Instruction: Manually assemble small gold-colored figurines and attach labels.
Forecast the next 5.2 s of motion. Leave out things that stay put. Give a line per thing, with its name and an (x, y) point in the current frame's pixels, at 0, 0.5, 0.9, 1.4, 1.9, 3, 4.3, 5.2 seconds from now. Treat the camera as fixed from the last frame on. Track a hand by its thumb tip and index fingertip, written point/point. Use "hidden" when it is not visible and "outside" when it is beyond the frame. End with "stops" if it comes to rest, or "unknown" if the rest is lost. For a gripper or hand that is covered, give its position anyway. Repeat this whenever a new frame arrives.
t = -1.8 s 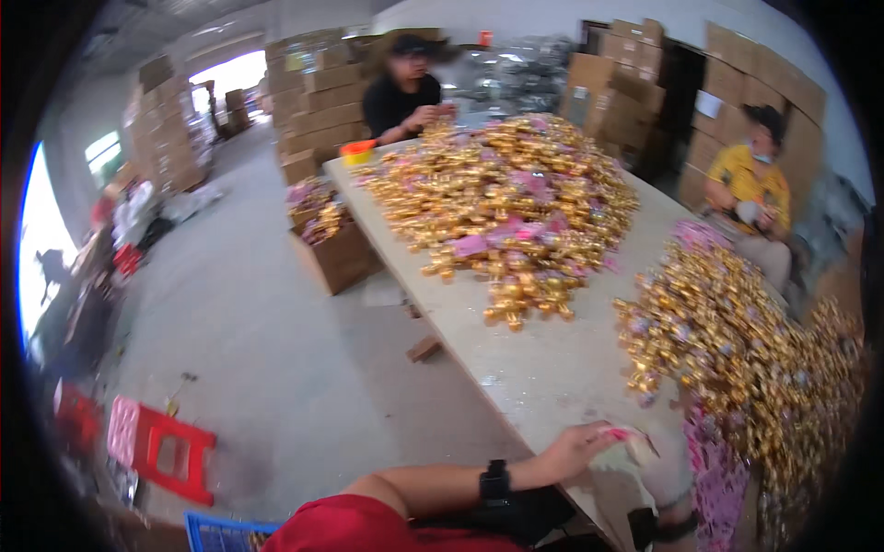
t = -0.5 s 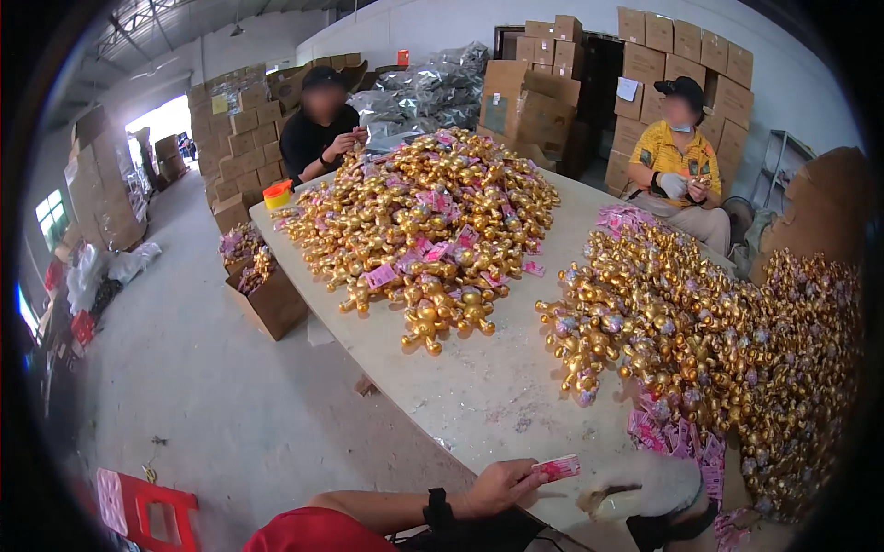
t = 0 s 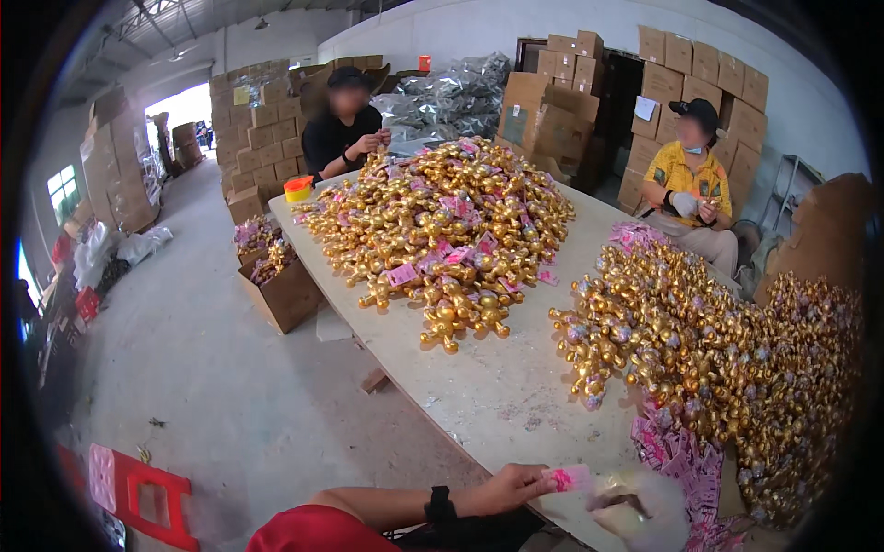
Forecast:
pink label tag: (568, 479) (571, 517) (574, 505) (564, 495) (538, 492) hidden hidden hidden
left hand: (553, 485)/(554, 484) (549, 521)/(546, 524) (528, 509)/(530, 511) (510, 501)/(517, 502) (488, 485)/(490, 487) (539, 533)/(534, 529) (550, 472)/(549, 461) (584, 406)/(603, 375)
right hand: (597, 516)/(600, 496) (560, 523)/(568, 501) (572, 503)/(565, 501) (561, 492)/(555, 492) (544, 491)/(542, 488) (528, 535)/(549, 493) (568, 524)/(567, 520) (581, 526)/(578, 519)

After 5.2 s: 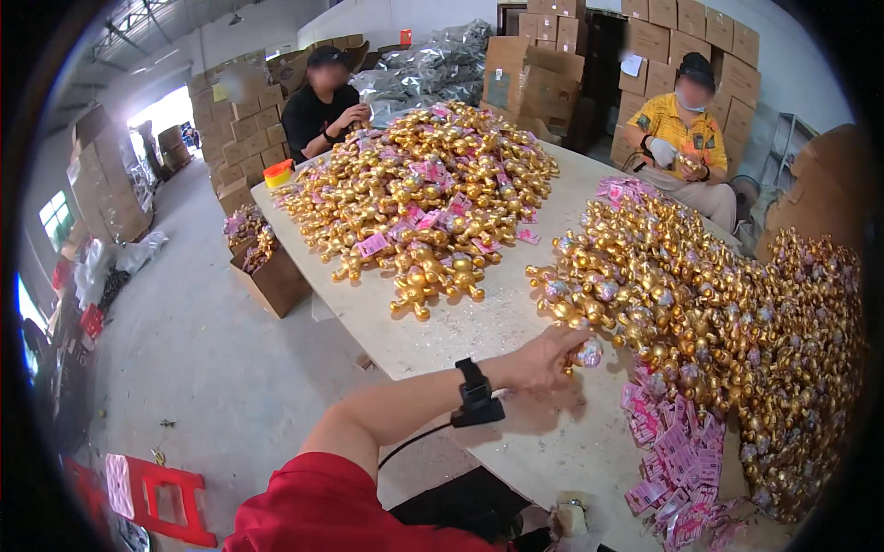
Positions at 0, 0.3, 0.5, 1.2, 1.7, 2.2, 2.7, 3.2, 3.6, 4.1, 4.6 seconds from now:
gold bear figurine with glitter head: (583, 348) (548, 381) (509, 418) (481, 523) (476, 540) (472, 547) outside outside outside outside (490, 492)
left hand: (569, 372)/(589, 338) (533, 371)/(558, 366) (509, 429)/(531, 417) (477, 548)/(496, 522) outside/(477, 539) outside/(475, 549) outside outside outside outside (497, 507)/(505, 500)
right hand: (565, 505)/(563, 497) (568, 507)/(565, 502) (555, 498)/(549, 500) (523, 548)/(533, 544) outside outside outside outside outside outside (561, 495)/(550, 494)

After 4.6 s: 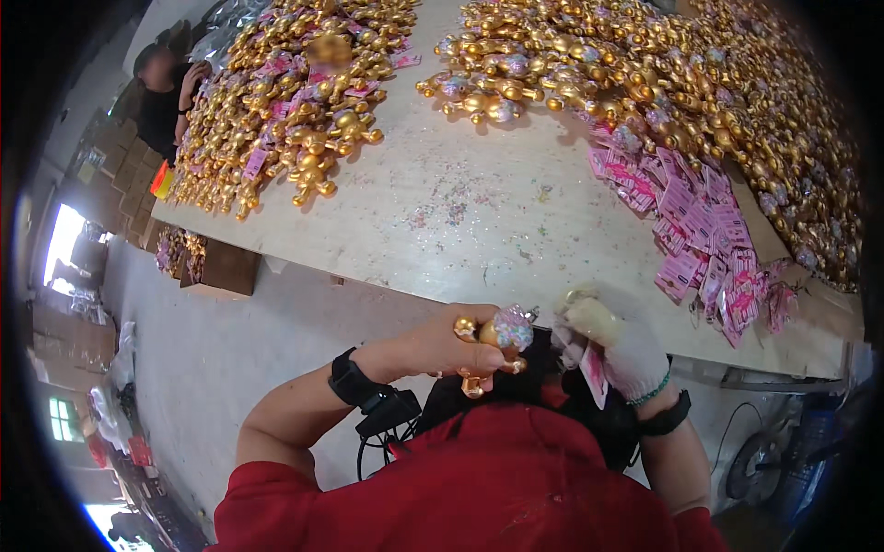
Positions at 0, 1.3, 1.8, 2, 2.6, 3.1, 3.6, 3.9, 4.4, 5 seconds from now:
gold bear figurine with glitter head: (488, 109) (518, 125) (536, 142) stops
gold bear figurine with glitter head: (445, 87) (445, 87) (450, 95) (469, 101) (464, 107) stops
pink label tag: hidden hidden hidden hidden hidden (597, 132) (611, 296) (577, 300) (550, 333) hidden
left hand: (506, 362)/(516, 345) (523, 181)/(543, 142) (458, 134)/(463, 100) (498, 143)/(506, 108) (607, 192)/(607, 168) (576, 125)/(580, 138) (592, 305)/(596, 298) (553, 307)/(550, 310) (528, 328)/(514, 326) (549, 366)/(534, 367)
right hand: (576, 312)/(563, 316) (589, 328)/(581, 317) (587, 331)/(580, 318) (588, 329)/(581, 317) (593, 324)/(585, 313) (597, 322)/(591, 308) (621, 291)/(620, 279) (593, 302)/(593, 289) (575, 347)/(590, 305) (537, 381)/(543, 333)

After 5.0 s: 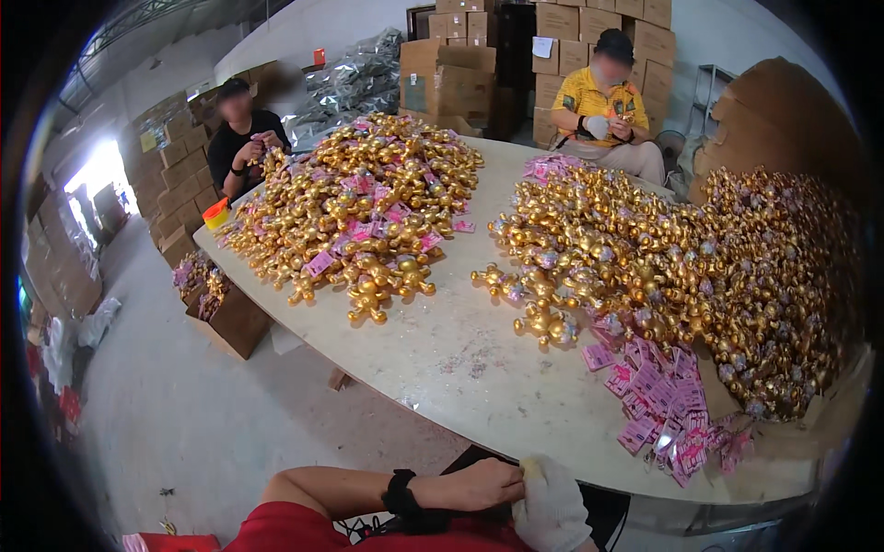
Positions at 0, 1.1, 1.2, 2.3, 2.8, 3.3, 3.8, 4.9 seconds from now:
gold bear figurine with glitter head: (546, 327) (553, 320) (552, 320) (496, 397) (499, 517) (509, 526) (508, 533) (512, 548)
left hand: (525, 488)/(512, 489) (551, 356)/(561, 331) (553, 351)/(564, 327) (493, 391)/(506, 381) (497, 532)/(503, 516) (503, 545)/(512, 525) (497, 549)/(510, 530) (493, 550)/(497, 539)
right hand: (514, 497)/(526, 462) (566, 456)/(564, 447) (568, 456)/(566, 447) (577, 459)/(565, 455) (536, 531)/(542, 529) (537, 542)/(540, 537) (530, 545)/(535, 545) outside

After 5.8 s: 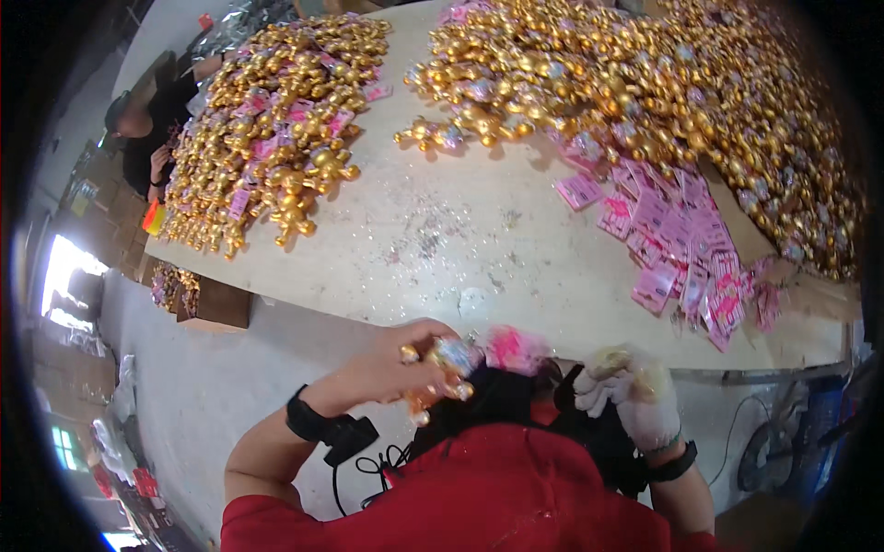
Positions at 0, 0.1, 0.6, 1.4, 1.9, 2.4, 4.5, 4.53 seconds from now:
gold bear figurine with glitter head: (439, 370) (394, 316) hidden hidden hidden hidden hidden hidden
pink label tag: (514, 351) (443, 281) hidden hidden hidden hidden hidden hidden
pink label tag: (579, 190) (579, 190) (579, 190) (582, 192) (568, 256) (562, 365) hidden hidden
left hand: (447, 371)/(454, 336) (401, 311)/(407, 284) (402, 155)/(397, 113) (561, 199)/(548, 180) (552, 272)/(559, 262) (555, 324)/(569, 311) (575, 406)/(570, 394) (573, 405)/(568, 393)
right hand: (625, 362)/(593, 369) (625, 358)/(600, 363) (596, 350)/(596, 343) (588, 351)/(586, 337) (598, 327)/(586, 321) (572, 359)/(566, 361) (541, 421)/(545, 359) (542, 415)/(545, 367)

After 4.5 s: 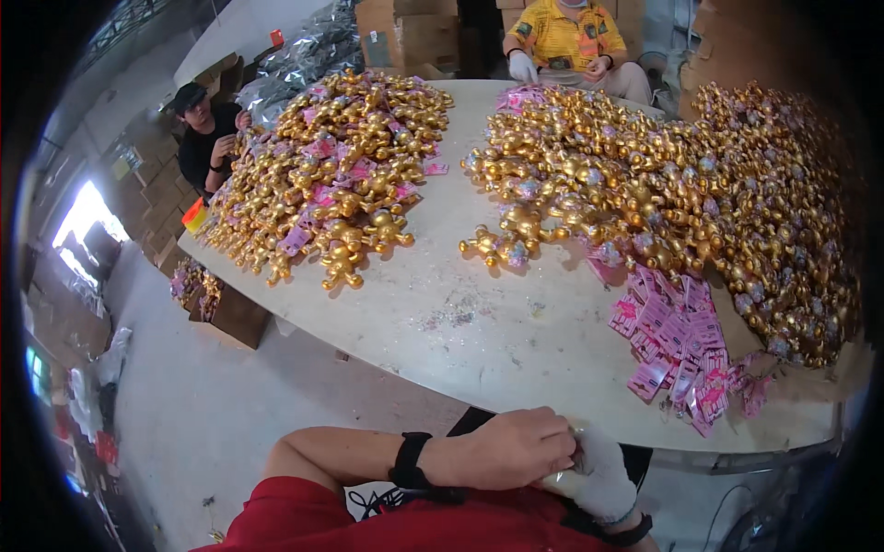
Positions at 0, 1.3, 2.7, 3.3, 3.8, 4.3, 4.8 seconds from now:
gold bear figurine with glitter head: (496, 250) (502, 246) (487, 427) (482, 390) (487, 392) (485, 390) (500, 390)
left hand: (567, 465)/(565, 455) (511, 273)/(515, 243) (484, 431)/(498, 421) (480, 412)/(492, 403) (491, 394)/(498, 385) (485, 393)/(490, 379) (503, 391)/(506, 375)
right hand: (539, 472)/(548, 434) (600, 398)/(591, 407) (596, 399)/(587, 407) (584, 397)/(573, 405) (586, 404)/(574, 416) (604, 404)/(596, 422) (623, 393)/(604, 405)

